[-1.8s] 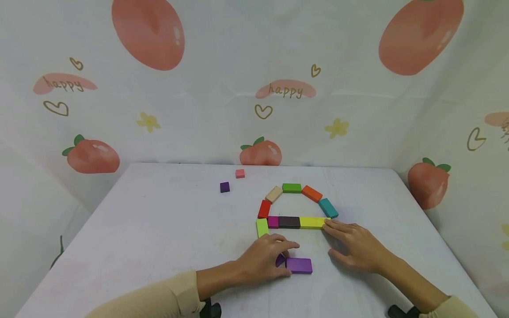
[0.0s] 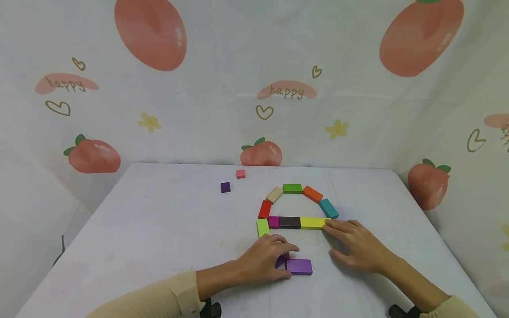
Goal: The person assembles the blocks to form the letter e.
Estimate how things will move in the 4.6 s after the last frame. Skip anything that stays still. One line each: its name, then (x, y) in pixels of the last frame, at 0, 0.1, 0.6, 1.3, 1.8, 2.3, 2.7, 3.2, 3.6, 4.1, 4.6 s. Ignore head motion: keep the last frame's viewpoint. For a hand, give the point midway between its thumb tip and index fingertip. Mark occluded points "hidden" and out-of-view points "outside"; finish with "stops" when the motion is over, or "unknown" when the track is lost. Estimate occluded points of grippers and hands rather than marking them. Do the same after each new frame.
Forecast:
small dark purple square block: (226, 187) (226, 187) (226, 187) (226, 187) (226, 187) (226, 189) (239, 191) (266, 203) (293, 225) (315, 254) (321, 264)
left hand: (295, 265) (295, 265) (294, 260) (238, 186) (222, 185) (222, 184) (235, 184) (265, 197) (293, 220) (317, 248) (324, 261)

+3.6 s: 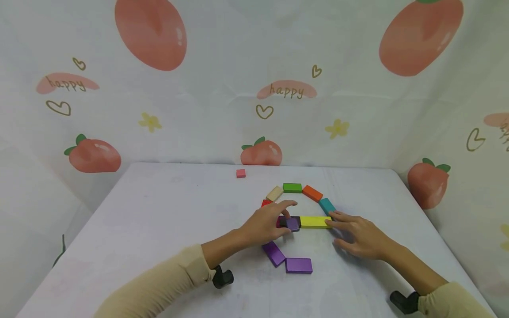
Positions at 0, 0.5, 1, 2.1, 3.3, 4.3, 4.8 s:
small dark purple square block: (293, 224) (315, 253) (321, 263) stops
left hand: (292, 219) (317, 247) (324, 259) (323, 261) (249, 176) (239, 177) (238, 182)

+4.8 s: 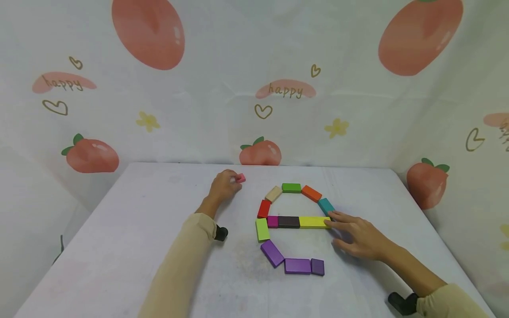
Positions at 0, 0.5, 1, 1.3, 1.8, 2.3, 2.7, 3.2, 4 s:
small pink square block: (240, 178) (245, 187) (271, 201) (297, 222) (327, 258) (336, 270) stops
left hand: (237, 182) (241, 185) (270, 199) (296, 220) (328, 257) (336, 268) stops

